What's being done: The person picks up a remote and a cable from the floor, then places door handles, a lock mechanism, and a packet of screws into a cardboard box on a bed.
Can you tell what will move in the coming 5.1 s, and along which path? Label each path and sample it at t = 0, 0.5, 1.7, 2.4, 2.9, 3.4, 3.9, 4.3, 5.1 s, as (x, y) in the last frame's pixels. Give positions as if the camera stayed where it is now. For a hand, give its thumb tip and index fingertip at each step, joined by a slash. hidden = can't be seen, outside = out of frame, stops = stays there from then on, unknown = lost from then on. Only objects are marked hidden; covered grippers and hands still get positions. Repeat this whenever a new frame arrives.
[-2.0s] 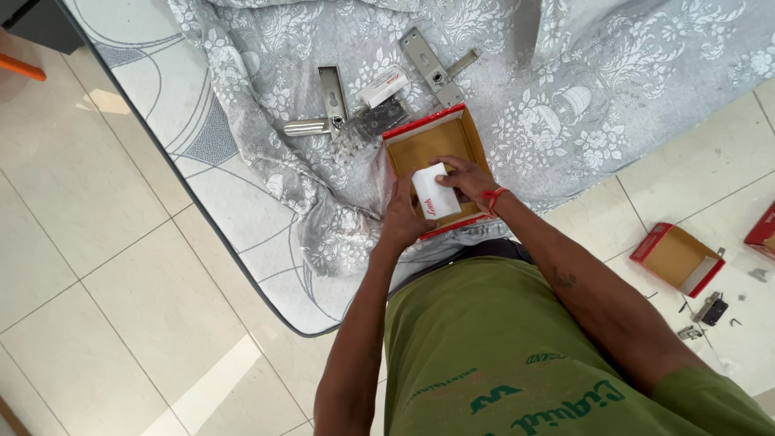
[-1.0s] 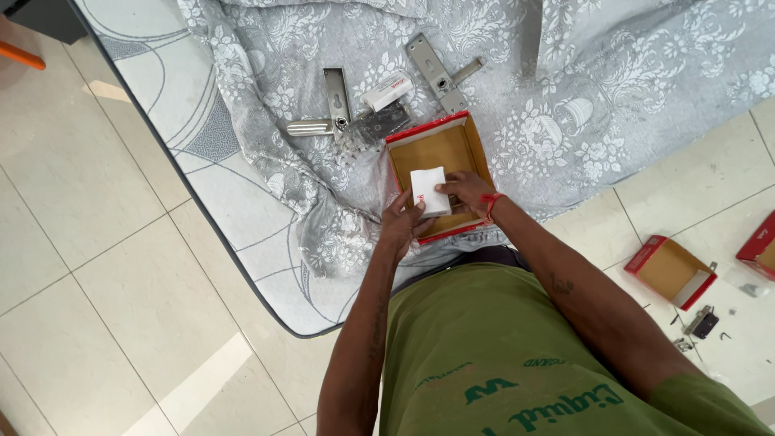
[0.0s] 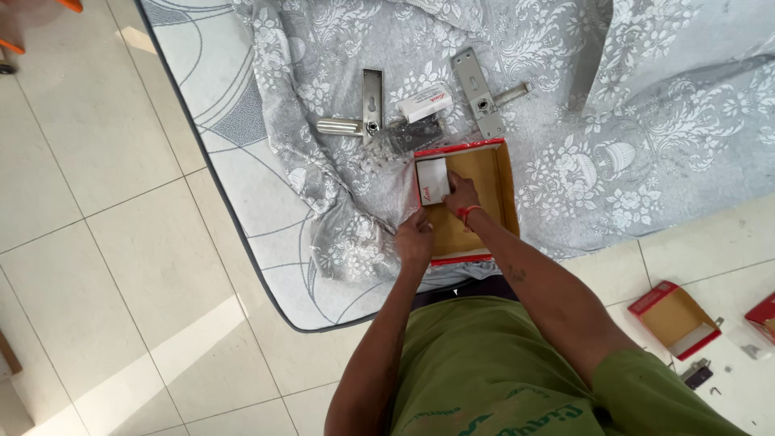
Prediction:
small white Link box: (425, 103) (425, 103) (427, 107) (419, 124) (443, 183) (452, 210) (458, 210) (459, 212) (467, 216)
left hand: (424, 226)/(423, 213) (436, 209)/(429, 188) (412, 129)/(406, 119) (395, 129)/(390, 113) (420, 187)/(416, 171) (433, 203)/(427, 189) (448, 206)/(445, 191) (465, 225)/(451, 199) (449, 211)/(460, 208)
right hand: (445, 198)/(446, 173) (454, 192)/(443, 176) (439, 99)/(451, 98) (438, 122)/(444, 105) (467, 185)/(465, 178) (473, 219)/(467, 213) (474, 222)/(472, 209) (480, 234)/(474, 217) (478, 218)/(482, 196)

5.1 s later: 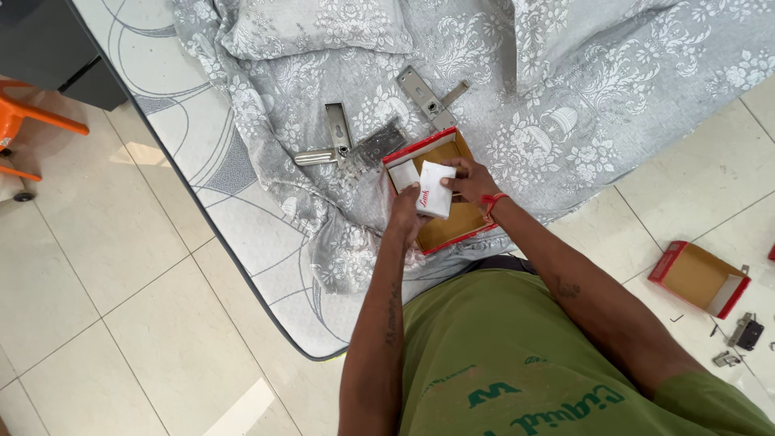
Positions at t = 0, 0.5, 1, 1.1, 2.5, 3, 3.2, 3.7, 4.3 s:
small white Link box: (436, 189) (435, 200) (435, 199) (434, 199) (444, 189) (432, 198) (439, 201) (448, 187) (439, 169)
left hand: (416, 184)/(427, 182) (424, 197)/(416, 177) (420, 193)/(420, 186) (419, 194)/(419, 185) (441, 208)/(422, 175) (416, 181)/(424, 189) (420, 182)/(426, 190) (438, 204)/(438, 206) (423, 199)/(410, 195)
right hand: (441, 181)/(442, 164) (440, 186)/(438, 168) (439, 183)/(439, 178) (438, 184)/(438, 178) (448, 203)/(454, 162) (441, 208)/(437, 180) (443, 206)/(442, 186) (452, 187)/(460, 170) (451, 179)/(451, 153)

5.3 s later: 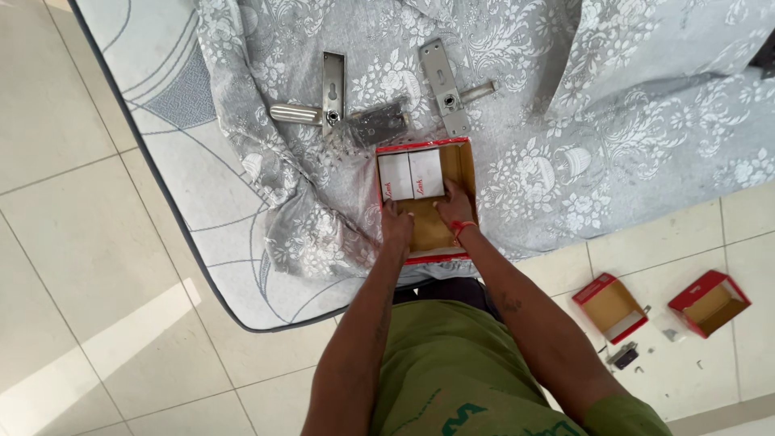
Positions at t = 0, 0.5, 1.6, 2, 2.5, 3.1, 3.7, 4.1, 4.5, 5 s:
lock mechanism in printed plastic bag: (377, 125) (377, 125) (376, 122) (381, 120) (385, 123) (385, 128) (365, 119) (380, 170) (394, 181) (387, 184)
left hand: (410, 217)/(390, 198) (406, 217)/(386, 198) (380, 131)/(384, 124) (388, 122)/(389, 128) (378, 111)/(379, 94) (374, 125)/(369, 114) (344, 109)/(346, 118) (380, 186)/(405, 190) (341, 207)/(373, 197) (374, 234)/(374, 204)
right hand: (435, 202)/(444, 174) (432, 209)/(436, 182) (414, 201)/(407, 182) (405, 184)/(397, 161) (397, 150)/(393, 128) (397, 156)/(395, 137) (389, 139)/(386, 125) (396, 159)/(396, 158) (410, 167)/(406, 163) (418, 179)/(407, 154)

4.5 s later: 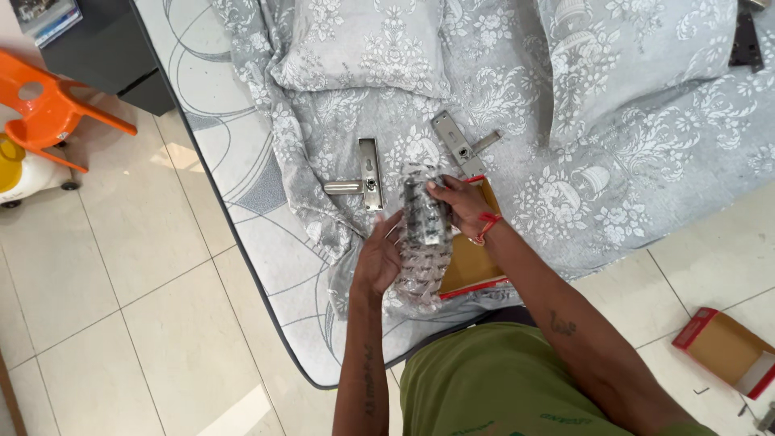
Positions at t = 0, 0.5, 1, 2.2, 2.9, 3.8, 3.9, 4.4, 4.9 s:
lock mechanism in printed plastic bag: (425, 213) (418, 216) (422, 230) (404, 235) (387, 238) (403, 245) (401, 242) (405, 239) (427, 239)
left hand: (378, 219)/(404, 213) (406, 236)/(404, 216) (410, 239)/(416, 231) (402, 248)/(391, 233) (358, 250)/(358, 245) (362, 267)/(366, 263) (363, 265)/(365, 262) (369, 265)/(366, 256) (390, 255)/(392, 249)
right hand: (427, 184)/(426, 186) (435, 191)/(426, 180) (428, 202)/(423, 187) (413, 227)/(408, 218) (405, 240)/(403, 228) (434, 211)/(435, 207) (443, 206)/(443, 198) (458, 216)/(457, 211) (475, 214)/(479, 207)

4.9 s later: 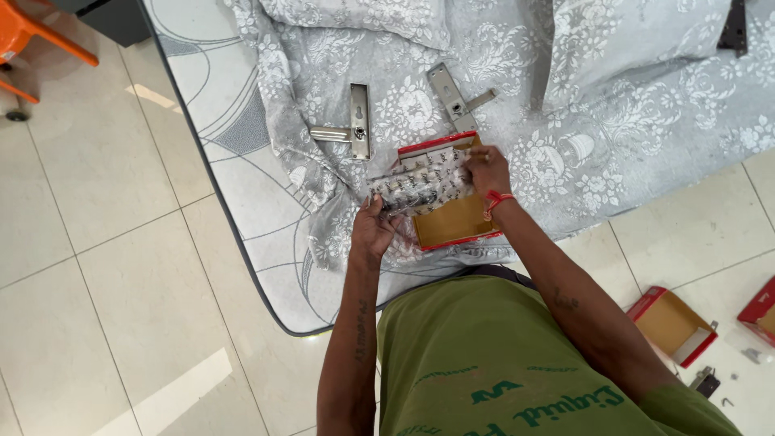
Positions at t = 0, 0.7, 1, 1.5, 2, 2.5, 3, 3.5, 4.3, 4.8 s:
lock mechanism in printed plastic bag: (414, 188) (436, 190) (438, 200) (452, 203) (450, 215) (446, 203) (442, 208) (446, 202) (441, 211) (450, 212)
left hand: (377, 197)/(380, 191) (405, 191)/(406, 178) (411, 195)/(413, 192) (419, 201)/(413, 192) (424, 221)/(423, 213) (417, 204)/(415, 196) (402, 194)/(424, 202) (430, 220)/(428, 205) (419, 208)/(418, 205) (417, 195)/(424, 212)
right hand: (467, 158)/(471, 152) (466, 165)/(458, 171) (464, 176)/(459, 177) (482, 190)/(476, 182) (477, 201)/(474, 191) (476, 187)/(471, 177) (467, 198)/(463, 177) (477, 177)/(460, 182) (465, 188)/(452, 191) (468, 200)/(463, 191)

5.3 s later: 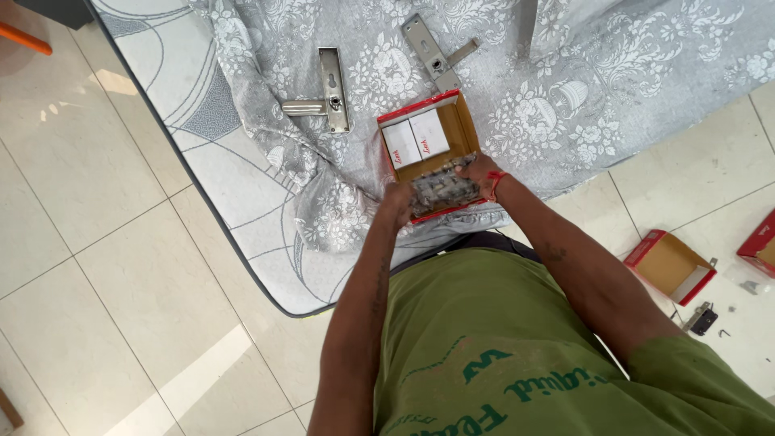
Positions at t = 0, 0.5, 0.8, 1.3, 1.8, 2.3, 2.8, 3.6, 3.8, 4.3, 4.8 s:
left hand: (411, 186)/(416, 189) (414, 195)/(418, 190) (412, 200)/(419, 197) (424, 204)/(421, 195) (441, 213)/(432, 216) (452, 218)/(431, 209) (433, 217)/(430, 216) (432, 215)/(429, 204) (431, 217)/(427, 207) stops
right hand: (453, 167)/(457, 156) (448, 172)/(456, 156) (447, 176)/(456, 159) (453, 180)/(462, 162) (453, 189)/(455, 160) (453, 192)/(448, 162) (449, 187)/(436, 173) (455, 187)/(442, 176) (454, 189)/(443, 172) (453, 185)/(459, 162) (456, 191)/(461, 172)

